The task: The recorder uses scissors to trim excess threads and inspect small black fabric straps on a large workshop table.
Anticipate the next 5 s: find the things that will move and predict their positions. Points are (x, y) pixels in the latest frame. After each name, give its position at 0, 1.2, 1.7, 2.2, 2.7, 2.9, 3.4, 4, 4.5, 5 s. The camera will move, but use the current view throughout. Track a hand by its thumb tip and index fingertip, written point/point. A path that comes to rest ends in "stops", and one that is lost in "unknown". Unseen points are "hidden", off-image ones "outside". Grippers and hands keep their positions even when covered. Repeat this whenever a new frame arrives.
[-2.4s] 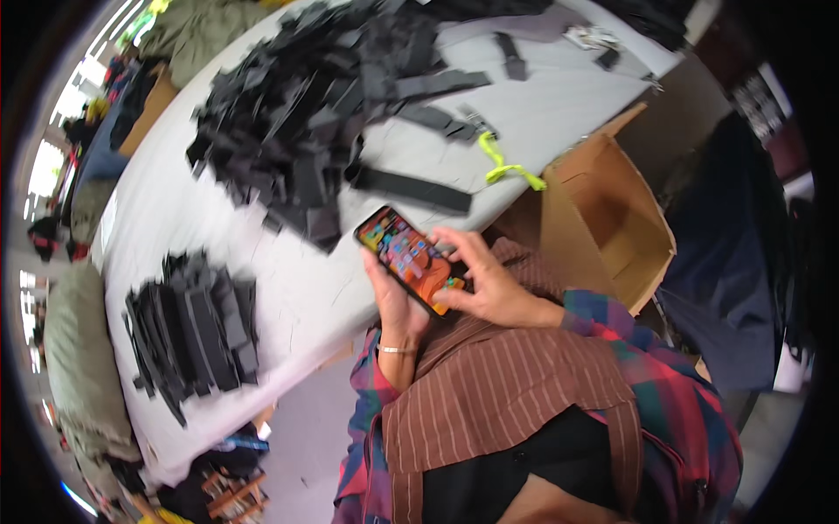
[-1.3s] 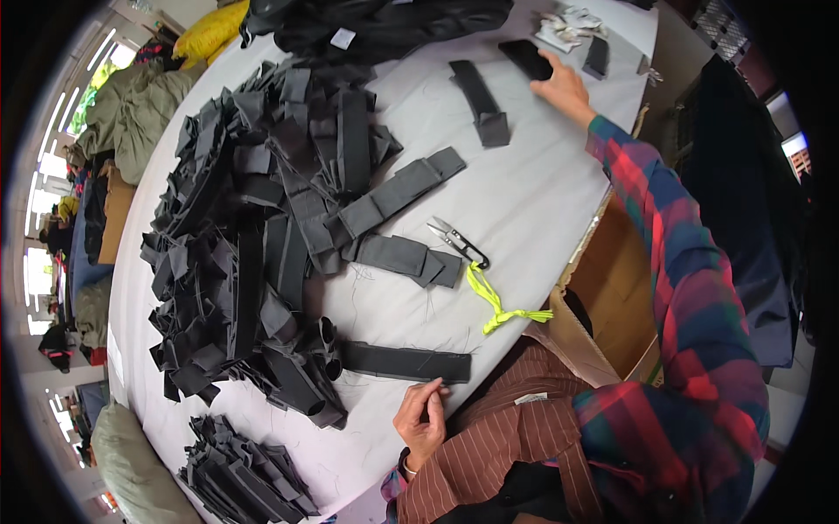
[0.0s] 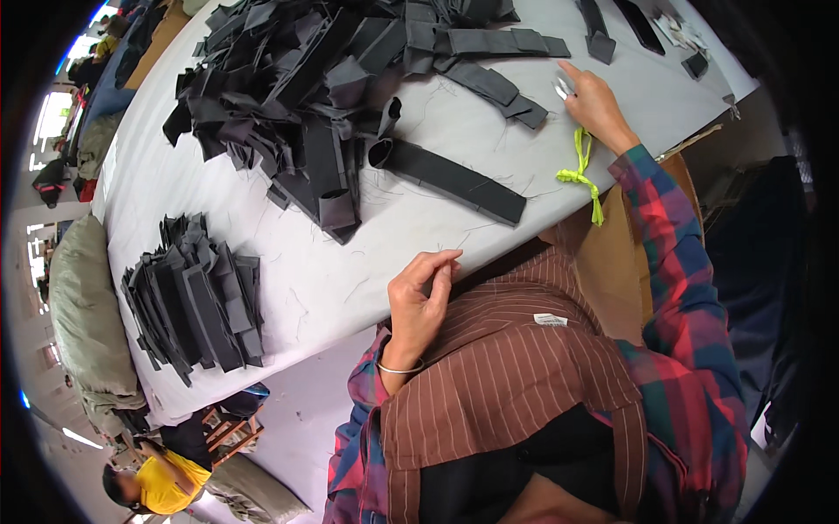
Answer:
thread snips with neon yellow ribbon: (568, 92) (503, 247) (469, 250) (465, 247) (460, 271) (467, 262) (468, 263) (484, 238) (480, 212) (482, 209)
black fabric strap: (448, 178) (431, 215) (393, 233) (384, 239) (356, 243) (355, 242) (364, 238) (374, 217) (356, 229) (362, 226)
left hand: (444, 267)/(455, 254) (415, 209)/(444, 190) (354, 223)/(391, 191) (346, 230)/(379, 200) (325, 243)/(344, 203) (330, 242)/(343, 206) (362, 237)/(374, 222) (422, 229)/(416, 201) (410, 228)/(397, 203) (420, 228)/(406, 205)
right hand: (576, 94)/(558, 57) (476, 248)/(469, 258) (470, 253)/(445, 213) (456, 254)/(455, 237) (452, 278)/(453, 258) (458, 269)/(458, 251) (465, 263)/(460, 254) (474, 247)/(472, 235) (472, 222)/(470, 193) (476, 216)/(481, 201)

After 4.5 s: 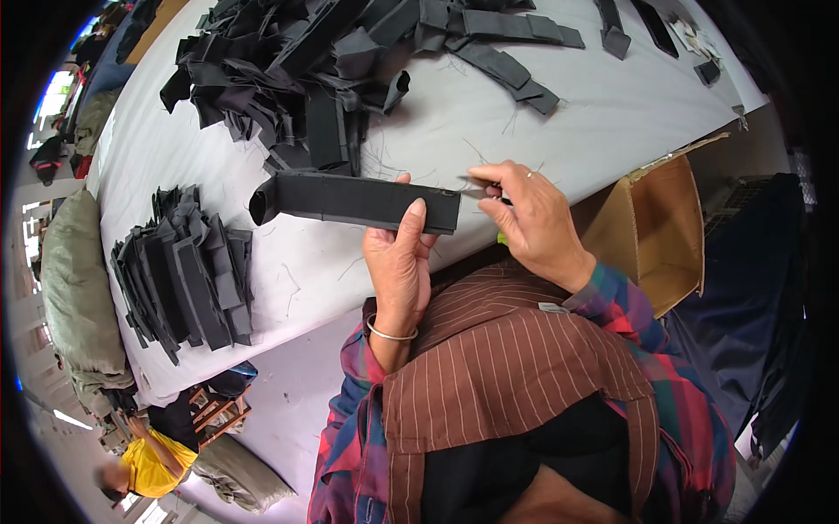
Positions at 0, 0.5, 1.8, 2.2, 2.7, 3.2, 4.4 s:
thread snips with neon yellow ribbon: (489, 189) (491, 188) (508, 147) (520, 94) (525, 142) (488, 202) (445, 150)
black fabric strap: (357, 202) (363, 200) (413, 200) (456, 200) (419, 138) (371, 173) (414, 206)
left hand: (413, 204)/(400, 178) (423, 205)/(409, 180) (458, 257)/(447, 200) (412, 283)/(434, 237) (444, 196)/(378, 152) (424, 190)/(385, 148) (431, 236)/(438, 209)
right hand: (478, 201)/(478, 171) (482, 195)/(488, 181) (478, 155)/(478, 152) (479, 106)/(474, 98) (503, 132)/(494, 130) (472, 201)/(453, 204) (439, 158)/(438, 140)

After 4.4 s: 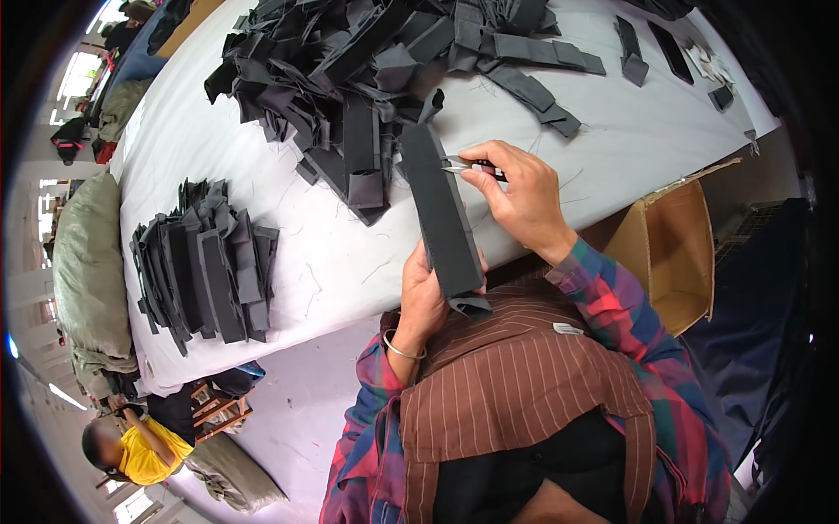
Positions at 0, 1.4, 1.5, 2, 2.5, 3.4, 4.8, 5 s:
thread snips with neon yellow ribbon: (475, 166) (509, 161) (492, 167) (481, 220) (476, 227) (462, 207) (473, 189) (486, 218)
black fabric strap: (442, 217) (451, 243) (446, 239) (436, 237) (440, 244) (433, 236) (431, 215) (428, 209)
left hand: (456, 248)/(464, 223) (452, 278)/(455, 246) (447, 266)/(452, 240) (433, 246)/(429, 226) (438, 251)/(438, 233) (441, 260)/(428, 251) (423, 262)/(421, 263) (420, 258)/(417, 258)
right hand: (468, 173)/(468, 157) (473, 170)/(499, 197) (462, 174)/(471, 196) (480, 228)/(478, 211) (477, 237)/(486, 222) (454, 224)/(454, 202) (451, 204)/(449, 198) (468, 232)/(464, 201)

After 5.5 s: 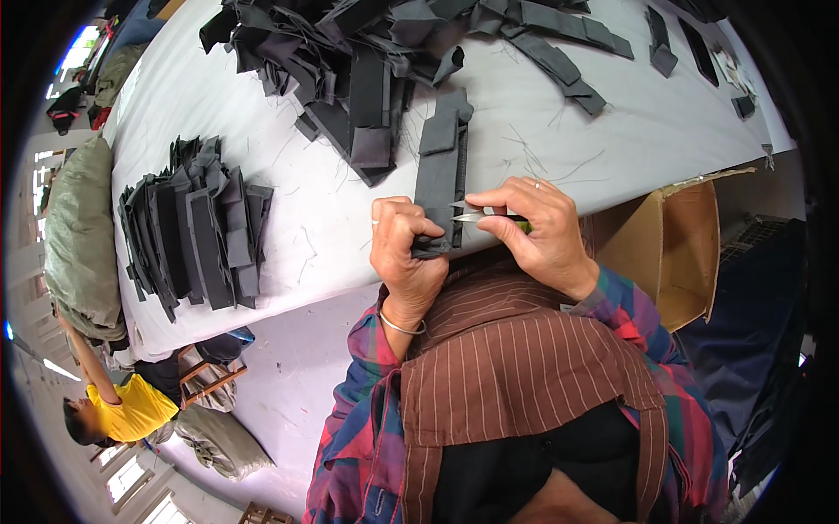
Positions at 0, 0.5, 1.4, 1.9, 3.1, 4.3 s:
thread snips with neon yellow ribbon: (490, 215) (505, 204) (522, 202) (489, 212) (446, 214) (489, 193)
left hand: (433, 231)/(431, 230) (434, 232)/(431, 234) (423, 235)/(423, 231) (431, 242)/(430, 234) (443, 250)/(435, 245) (434, 213)/(420, 175)
right hand: (479, 224)/(477, 204) (490, 211)/(492, 195) (525, 210)/(503, 197) (485, 219)/(483, 205) (448, 222)/(457, 213) (467, 212)/(464, 174)

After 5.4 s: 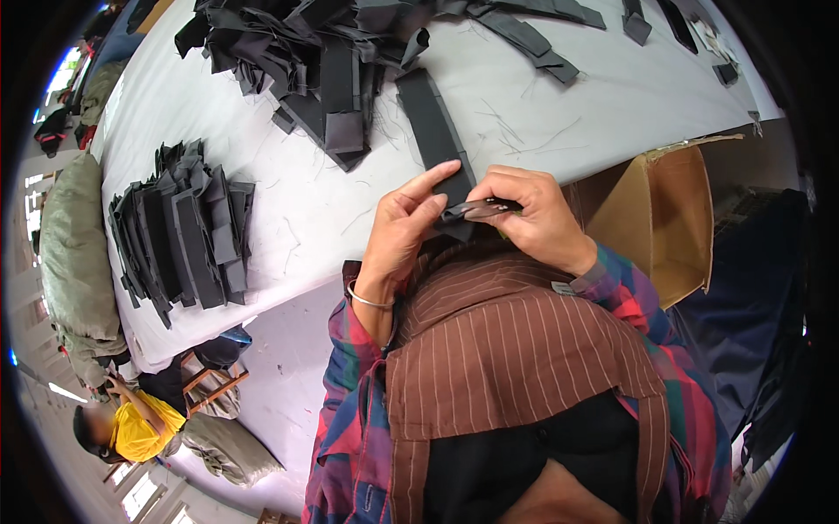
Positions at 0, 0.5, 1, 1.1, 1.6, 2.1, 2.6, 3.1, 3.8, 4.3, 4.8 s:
thread snips with neon yellow ribbon: (485, 208) (487, 165) (496, 205) (496, 206) (569, 149) (477, 124) (454, 136) (451, 127) (449, 136) stops
black fabric strap: (438, 147) (442, 145) (441, 144) (440, 144) (499, 220) (447, 211) (449, 205) (446, 206) (446, 206) (436, 208) (434, 210)
left hand: (441, 193)/(452, 162) (460, 192)/(464, 165) (458, 182)/(457, 154) (456, 184)/(456, 155) (416, 202)/(430, 127) (429, 162)/(438, 141) (432, 156)/(445, 148) (423, 153)/(441, 144) (423, 155)/(436, 145) (407, 156)/(414, 133) (405, 161)/(412, 134)
right hand: (471, 214)/(476, 203) (471, 174)/(475, 162) (496, 213)/(504, 199) (495, 212)/(504, 199) (523, 152)/(531, 150) (473, 139)/(464, 107) (465, 137)/(449, 120) (464, 128)/(457, 118) (459, 137)/(452, 127) (478, 135)/(471, 120) (469, 138)/(459, 124)

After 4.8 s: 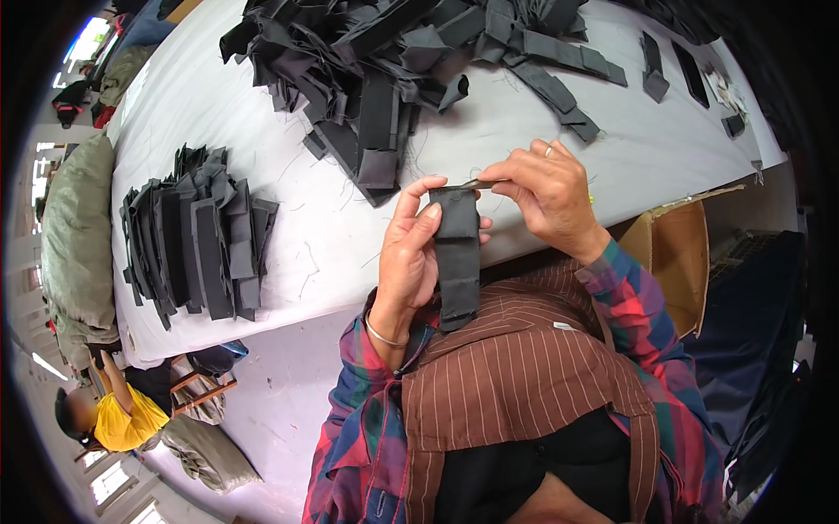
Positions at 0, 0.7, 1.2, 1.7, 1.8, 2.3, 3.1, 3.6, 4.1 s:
thread snips with neon yellow ribbon: (485, 185) (481, 188) (473, 189) (473, 170) (472, 165) (466, 169) (482, 216) (505, 195) (503, 213)
black fabric strap: (458, 254) (451, 259) (453, 260) (450, 249) (448, 246) (449, 252) (443, 253) (430, 269) (458, 254)
left hand: (436, 204)/(444, 178) (425, 205)/(431, 185) (429, 207)/(435, 185) (415, 200)/(438, 183) (414, 200)/(434, 181) (426, 190)/(460, 191) (421, 201)/(446, 199) (388, 240)/(446, 201) (497, 286)/(456, 203)
right hand: (497, 189)/(490, 176) (488, 196)/(482, 177) (486, 194)/(479, 182) (458, 179)/(459, 180) (452, 174)/(454, 176) (448, 183)/(446, 177) (475, 214)/(468, 198) (481, 204)/(475, 205) (472, 232)/(462, 224)

